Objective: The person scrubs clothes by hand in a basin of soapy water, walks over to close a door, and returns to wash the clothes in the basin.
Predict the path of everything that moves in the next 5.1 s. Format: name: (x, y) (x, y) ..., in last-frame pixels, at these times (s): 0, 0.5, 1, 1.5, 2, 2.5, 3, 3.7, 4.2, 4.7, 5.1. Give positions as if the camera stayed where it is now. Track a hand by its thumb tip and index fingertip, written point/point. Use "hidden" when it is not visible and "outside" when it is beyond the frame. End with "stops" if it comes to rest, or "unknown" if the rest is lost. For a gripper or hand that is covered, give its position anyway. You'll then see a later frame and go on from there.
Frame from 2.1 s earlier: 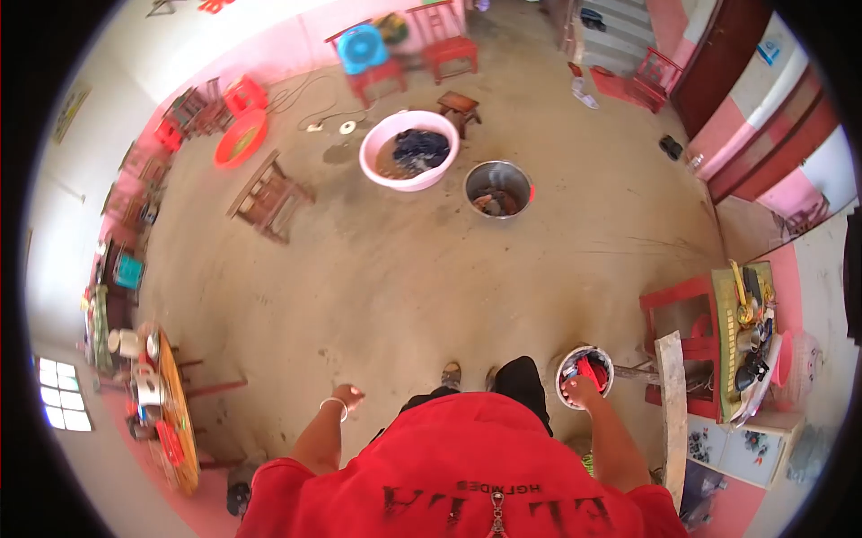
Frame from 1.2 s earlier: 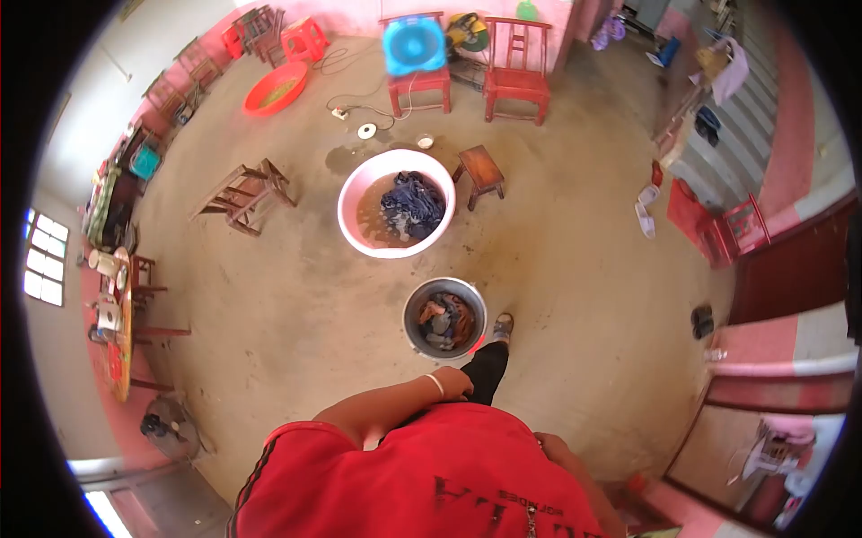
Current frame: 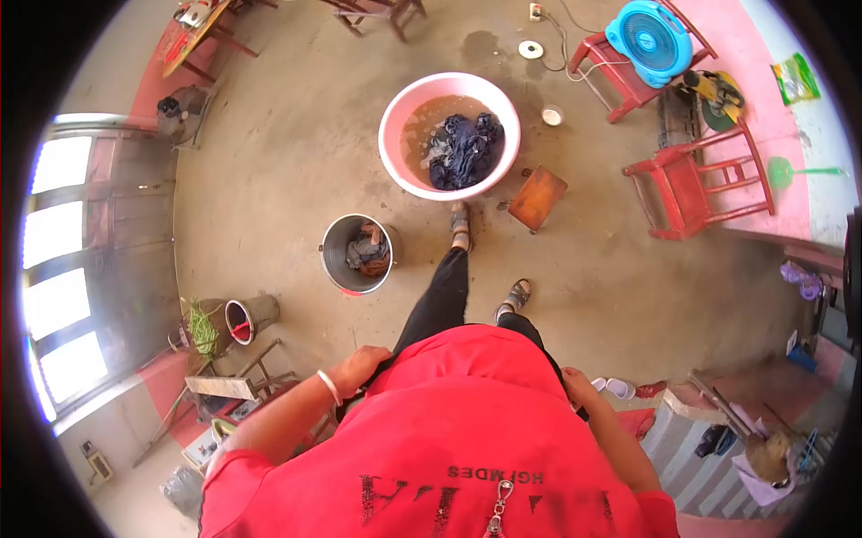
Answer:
left hand: (387, 365)/(393, 362) (399, 283)/(400, 286) (390, 213)/(392, 214) (449, 132)/(448, 134) (462, 160)/(454, 157) (458, 134)/(456, 136) (438, 131)/(440, 134) (451, 139)/(456, 135) (445, 147)/(451, 149) (449, 147)/(455, 145) (460, 144)/(456, 145)
right hand: (557, 369)/(552, 378) (591, 231)/(591, 233) (556, 122)/(554, 122) (488, 88)/(488, 90) (470, 137)/(464, 132) (472, 134)/(464, 130) (461, 108)/(464, 110) (448, 131)/(455, 133) (453, 122)/(454, 128) (443, 137)/(449, 140) (473, 131)/(473, 129)

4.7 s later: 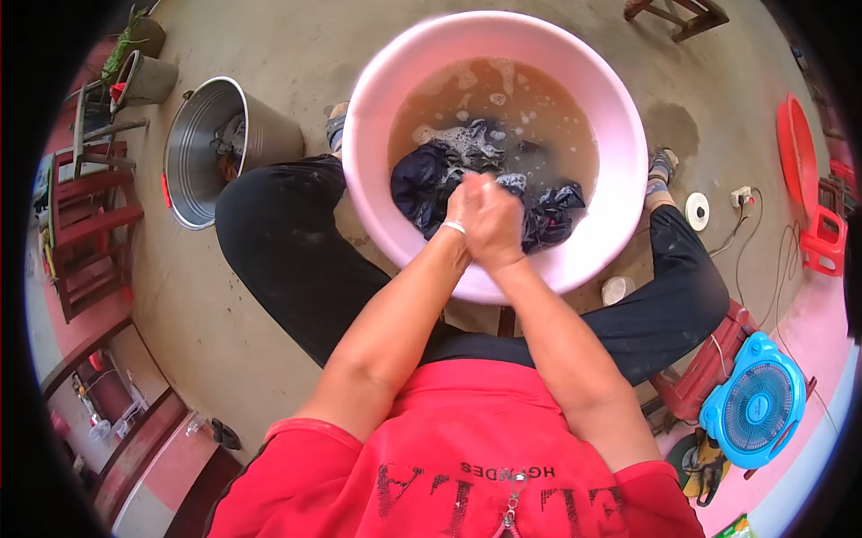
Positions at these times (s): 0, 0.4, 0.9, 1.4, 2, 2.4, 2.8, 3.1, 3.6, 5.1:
dark navy garment with white button: (525, 218) (507, 213) (526, 212) (509, 218) (472, 194) (499, 192) (511, 197) (518, 195) (501, 217) (523, 208)
left hand: (474, 180)/(484, 191) (493, 202)/(487, 188) (476, 169)/(497, 179) (482, 183)/(510, 187) (429, 146)/(465, 144) (480, 248)/(485, 244) (492, 176)/(476, 168) (505, 151)/(496, 148) (441, 205)/(427, 191) (499, 204)/(475, 201)
right hand: (484, 166)/(489, 177) (538, 216)/(542, 209) (481, 193)/(490, 180) (548, 162)/(558, 167) (510, 187)/(509, 199) (562, 213)/(563, 215) (559, 219)/(558, 222) (562, 200)/(560, 188) (580, 197)/(583, 207) (583, 201)/(579, 184)

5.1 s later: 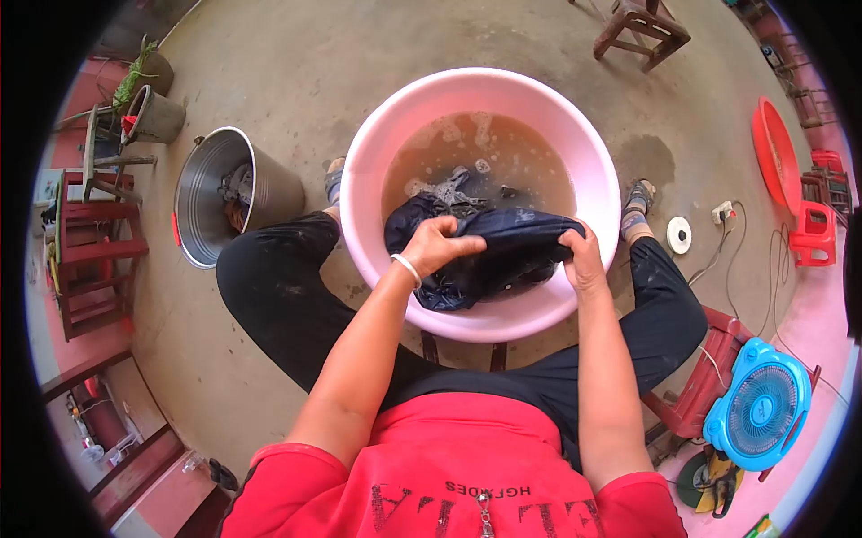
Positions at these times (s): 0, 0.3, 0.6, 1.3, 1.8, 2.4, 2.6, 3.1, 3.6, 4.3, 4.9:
dark navy garment with white button: (504, 250) (468, 247) (480, 256) (485, 251) (521, 258) (484, 276) (498, 263) (510, 258) (497, 252) (499, 257) (515, 256)
left hand: (479, 247)/(458, 245) (446, 199)/(457, 217) (472, 223)/(486, 228) (442, 227)/(448, 227) (468, 230)/(481, 233) (480, 246)/(479, 218) (473, 281)/(468, 244) (484, 212)/(483, 214) (480, 243)/(489, 223) (460, 229)/(461, 207) (460, 191)/(474, 206)
right hand: (556, 238)/(552, 223) (494, 233)/(490, 205) (483, 196)/(489, 214) (517, 235)/(516, 214) (461, 221)/(470, 225) (509, 280)/(490, 280) (535, 245)/(517, 241) (475, 244)/(445, 249) (445, 299)/(444, 287) (572, 294)/(575, 273) (470, 259)/(485, 218)

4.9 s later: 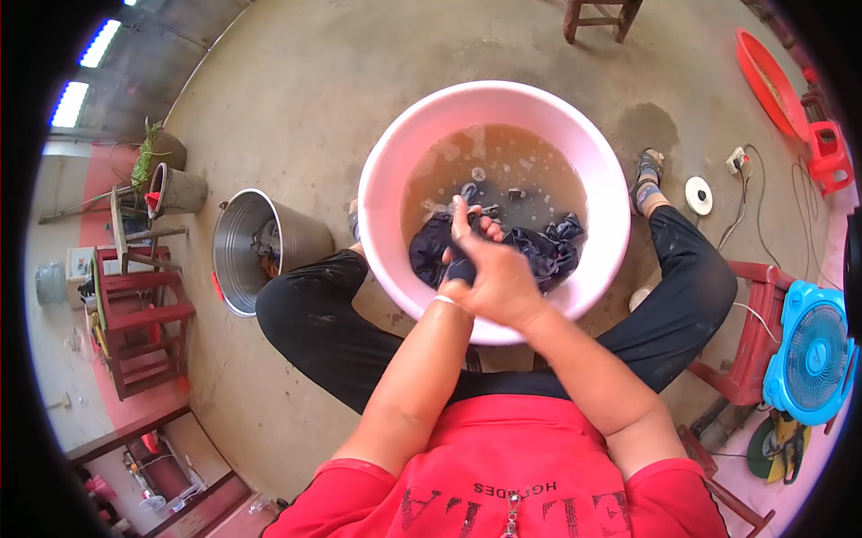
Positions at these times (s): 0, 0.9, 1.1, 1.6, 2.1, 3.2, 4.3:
dark navy garment with white button: (519, 250) (492, 269) (521, 254) (508, 277) (518, 275) (506, 284) (529, 272)
left hand: (460, 203)/(475, 214) (475, 231)/(467, 212) (478, 272)/(472, 248) (468, 222)/(481, 220) (475, 225)/(487, 229) (485, 236)/(504, 244) (472, 233)/(476, 241)
right hand: (469, 260)/(476, 221) (524, 234)/(522, 231) (554, 198)/(561, 208) (483, 231)/(483, 227) (479, 216)/(482, 220) (477, 218)/(485, 225) (481, 228)/(482, 240)

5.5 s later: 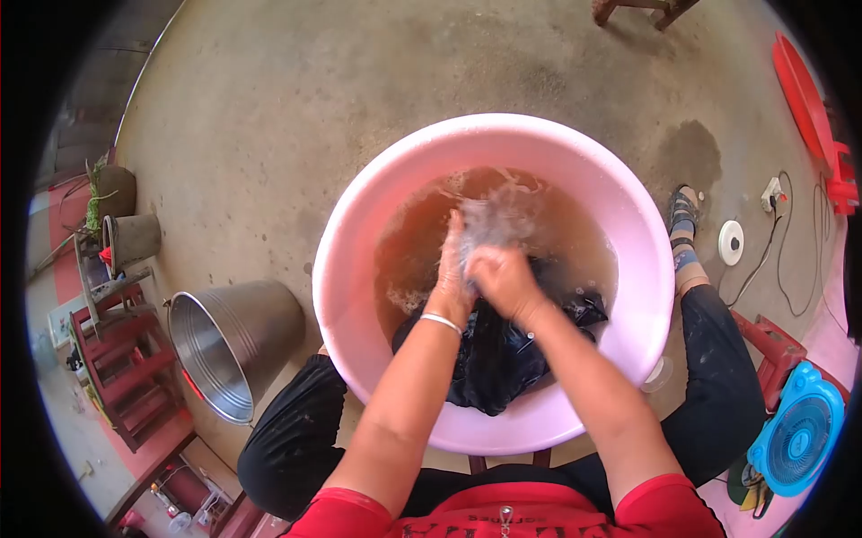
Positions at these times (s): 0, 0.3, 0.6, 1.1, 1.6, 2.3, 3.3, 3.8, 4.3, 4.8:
dark navy garment with white button: (496, 346) (510, 344) (497, 308) (512, 332) (492, 295) (503, 390) (498, 384) (515, 393) (506, 389) (521, 372)
left hand: (455, 213)/(484, 218) (488, 241)/(504, 245) (480, 243)/(467, 230) (432, 220)/(465, 221) (451, 230)/(441, 214) (446, 407)/(419, 378) (500, 353)/(503, 350) (442, 348)/(458, 360) (480, 352)/(498, 356) (472, 356)/(474, 356)
right hand: (478, 259)/(476, 261) (501, 211)/(504, 228) (524, 217)/(534, 205) (428, 301)/(443, 302) (546, 198)/(554, 189) (560, 312)/(559, 304) (482, 358)/(490, 350) (438, 415)/(445, 400) (497, 345)/(505, 341) (560, 323)/(577, 300)

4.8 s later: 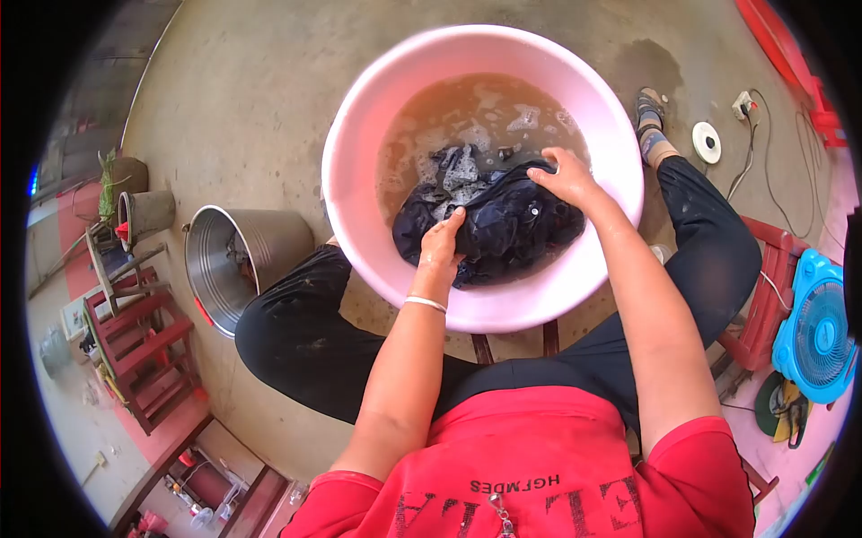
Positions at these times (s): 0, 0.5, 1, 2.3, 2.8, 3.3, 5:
dark navy garment with white button: (509, 223) (515, 222) (528, 226) (464, 253) (476, 243) (494, 244) (494, 255)
left hand: (461, 211)/(465, 217) (469, 224)/(472, 224) (486, 235)/(484, 234) (397, 230)/(404, 235) (467, 211)/(483, 218) (444, 208)/(460, 219) (474, 205)/(493, 217)
right hand: (533, 166)/(547, 153) (718, 270)/(715, 261) (635, 281)/(647, 267) (497, 205)/(489, 197) (462, 182)/(477, 196) (501, 210)/(512, 222) (485, 187)/(494, 198)

